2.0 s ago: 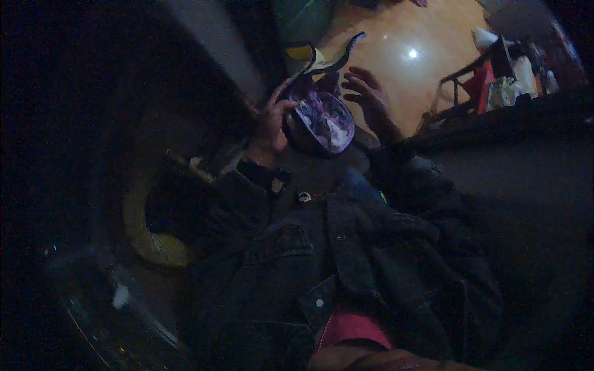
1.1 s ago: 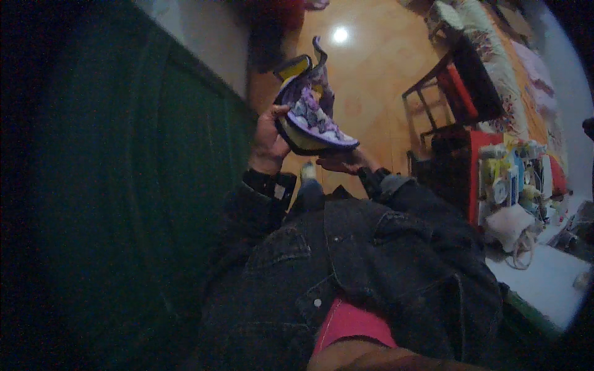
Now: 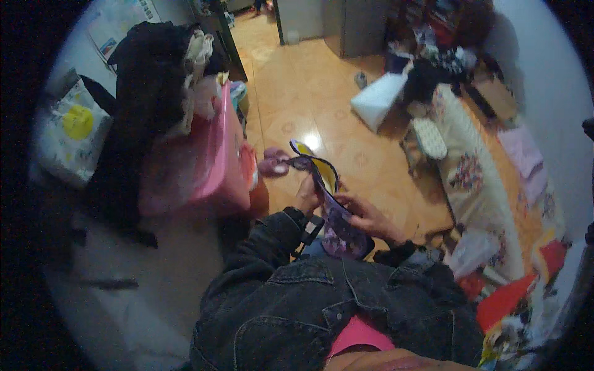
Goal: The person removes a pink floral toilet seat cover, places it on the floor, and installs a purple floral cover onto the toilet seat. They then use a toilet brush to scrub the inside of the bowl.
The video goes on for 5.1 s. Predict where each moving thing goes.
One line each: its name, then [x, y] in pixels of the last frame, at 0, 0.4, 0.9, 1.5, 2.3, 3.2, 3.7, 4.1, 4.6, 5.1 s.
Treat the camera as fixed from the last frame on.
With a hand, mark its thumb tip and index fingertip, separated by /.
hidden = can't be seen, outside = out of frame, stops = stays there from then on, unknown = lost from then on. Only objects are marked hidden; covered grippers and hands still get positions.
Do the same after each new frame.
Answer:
purple floral toilet seat cover: [336, 215] [310, 80] [305, 34] outside [279, 6] [270, 11] [263, 12] [253, 16] [239, 21] [225, 27]
left hand: [320, 163]/[334, 167] [316, 71]/[320, 72] [301, 29]/[304, 30] [282, 1]/[282, 4] [276, 7]/[279, 7] [271, 10]/[268, 12] [263, 12]/[262, 13] [252, 15]/[252, 16] [238, 21]/[237, 21] [225, 27]/[224, 27]
right hand: [345, 217]/[335, 191] [379, 93]/[380, 92] [339, 25]/[342, 24] outside [279, 3]/[278, 4] [272, 10]/[272, 9] [265, 11]/[265, 10] [257, 14]/[256, 15] [243, 21]/[242, 22] [230, 27]/[229, 28]

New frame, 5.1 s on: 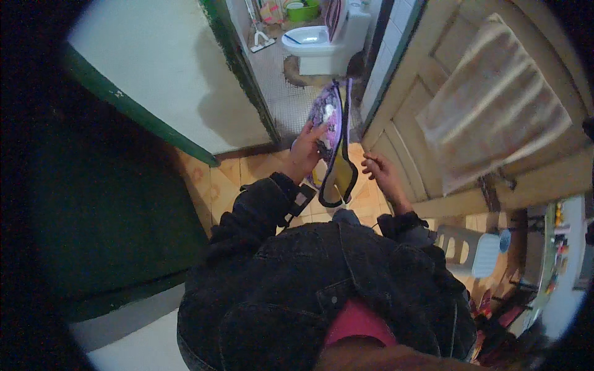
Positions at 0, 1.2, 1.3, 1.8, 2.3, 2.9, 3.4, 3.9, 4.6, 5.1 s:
purple floral toilet seat cover: [332, 130] [289, 3] [288, 2] outside outside outside outside outside outside outside
pink floral toilet seat cover: [334, 19] [334, 19] outside outside outside [330, 5] [324, 22] [325, 21] [328, 19] [329, 11]
left hand: [325, 129]/[328, 122] outside/[284, 1] outside outside outside outside outside outside outside outside
right hand: [368, 166]/[365, 161] [329, 9]/[331, 7] [342, 7]/[346, 6] outside outside [325, 4]/[329, 4] [351, 33]/[353, 36] [350, 35]/[352, 36] [353, 34]/[356, 36] [332, 17]/[328, 16]

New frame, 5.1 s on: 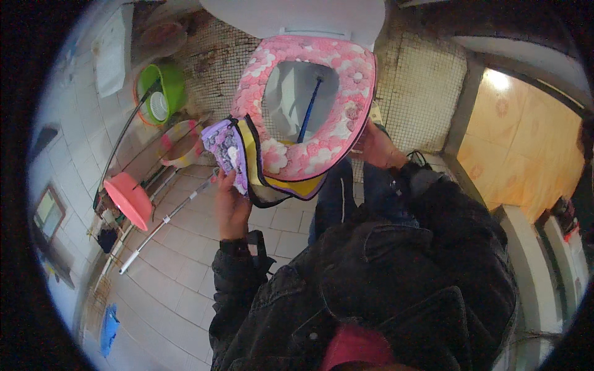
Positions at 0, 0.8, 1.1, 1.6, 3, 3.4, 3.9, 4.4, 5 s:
purple floral toilet seat cover: [236, 156] [289, 196] [321, 180] [341, 183] stops
pink floral toilet seat cover: [303, 107] [277, 143] [291, 119] [315, 94] [322, 98] [312, 101] [312, 95] [305, 100] [293, 107]
left hand: [234, 173]/[231, 160] [295, 219]/[295, 207] [330, 210]/[335, 205] [328, 112]/[323, 98] [258, 64]/[259, 56] [263, 57]/[266, 48] [266, 43]/[265, 38] [259, 54]/[259, 52] [262, 66]/[264, 62]
right hand: [367, 115]/[347, 122] [367, 135]/[347, 127] [365, 119]/[351, 114] [372, 110]/[348, 124] [371, 103]/[362, 118] [362, 116]/[358, 120] [364, 114]/[360, 117] [351, 111]/[353, 105] [275, 61]/[275, 56]

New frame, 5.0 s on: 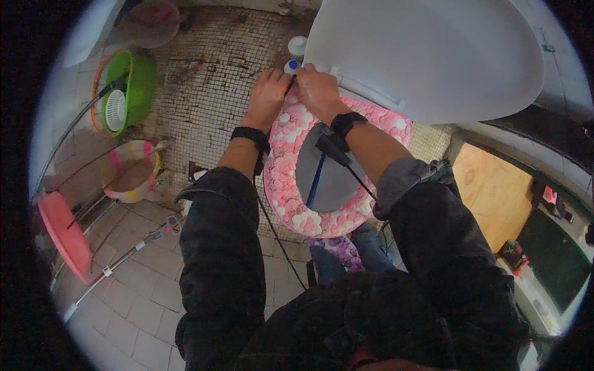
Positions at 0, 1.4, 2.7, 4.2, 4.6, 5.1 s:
pink floral toilet seat cover: [329, 167] [371, 225] [451, 177] [389, 136] [364, 120] [384, 153]
white toilet seat: hidden hidden hidden [366, 159] [359, 153] [351, 173]
left hand: [282, 88]/[287, 82] [313, 303]/[308, 293] [393, 274]/[385, 258] [323, 254]/[323, 249] [291, 247]/[292, 246] [318, 264]/[319, 257]
right hand: [305, 87]/[306, 80] [370, 289]/[365, 285] [439, 264]/[433, 269] [437, 97]/[434, 98] [428, 78]/[424, 78] [412, 204]/[395, 208]

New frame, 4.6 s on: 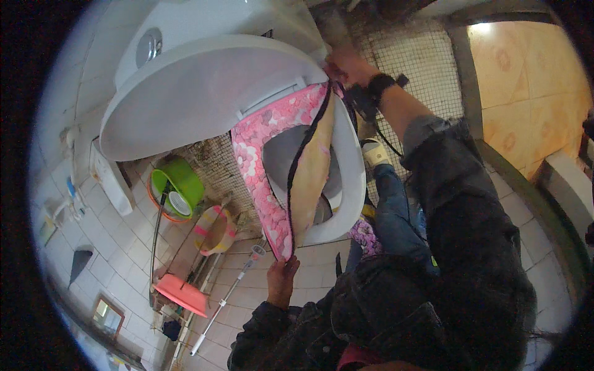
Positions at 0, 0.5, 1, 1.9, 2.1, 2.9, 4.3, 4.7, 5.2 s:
purple floral toilet seat cover: [366, 237] [366, 237] [366, 237] [366, 237] [366, 237] [366, 237] [407, 364] [275, 287] [282, 235]
pink floral toilet seat cover: [283, 165] [295, 172] [311, 222] [151, 221] [135, 199] stops
white toilet seat: [320, 172] [318, 192] [342, 216] [339, 203] [333, 196] [303, 210] [294, 206] [285, 189] [290, 216]
left hand: [283, 259]/[288, 257] [282, 269]/[287, 264] [254, 330]/[262, 321] [163, 260]/[158, 258] [183, 245]/[183, 237] [280, 297]/[285, 284] [290, 250]/[296, 245] [309, 249]/[308, 239] [248, 250]/[244, 239]
right hand: [328, 69]/[330, 68] [370, 198]/[367, 203] [392, 225]/[387, 227] [392, 241]/[387, 232] [376, 227]/[376, 229] [351, 232]/[344, 229] outside/[428, 365] [285, 320]/[280, 285] [276, 267]/[272, 243]

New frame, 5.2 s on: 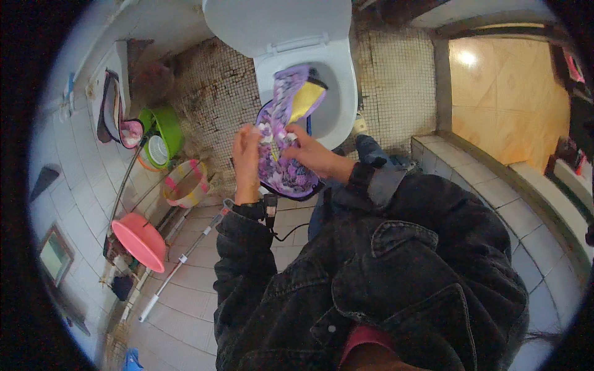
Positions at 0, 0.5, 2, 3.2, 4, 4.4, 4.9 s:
purple floral toilet seat cover: [288, 134] [301, 116] [333, 54] [331, 46] [343, 34] [334, 37] [338, 43]
white toilet seat: [311, 97] [312, 92] [331, 56] [333, 57] [322, 57] [329, 52] [329, 57]
left hand: [255, 136]/[249, 131] [293, 108]/[280, 109] [346, 58]/[337, 65] [304, 55]/[284, 66] [332, 55]/[309, 62] [302, 45]/[294, 49] [314, 109]/[326, 100]
right hand: [283, 156]/[282, 133] [354, 109]/[356, 105] [362, 69]/[356, 69] [359, 61]/[346, 62] [351, 68]/[349, 61] [355, 70]/[346, 70] [348, 84]/[337, 82]

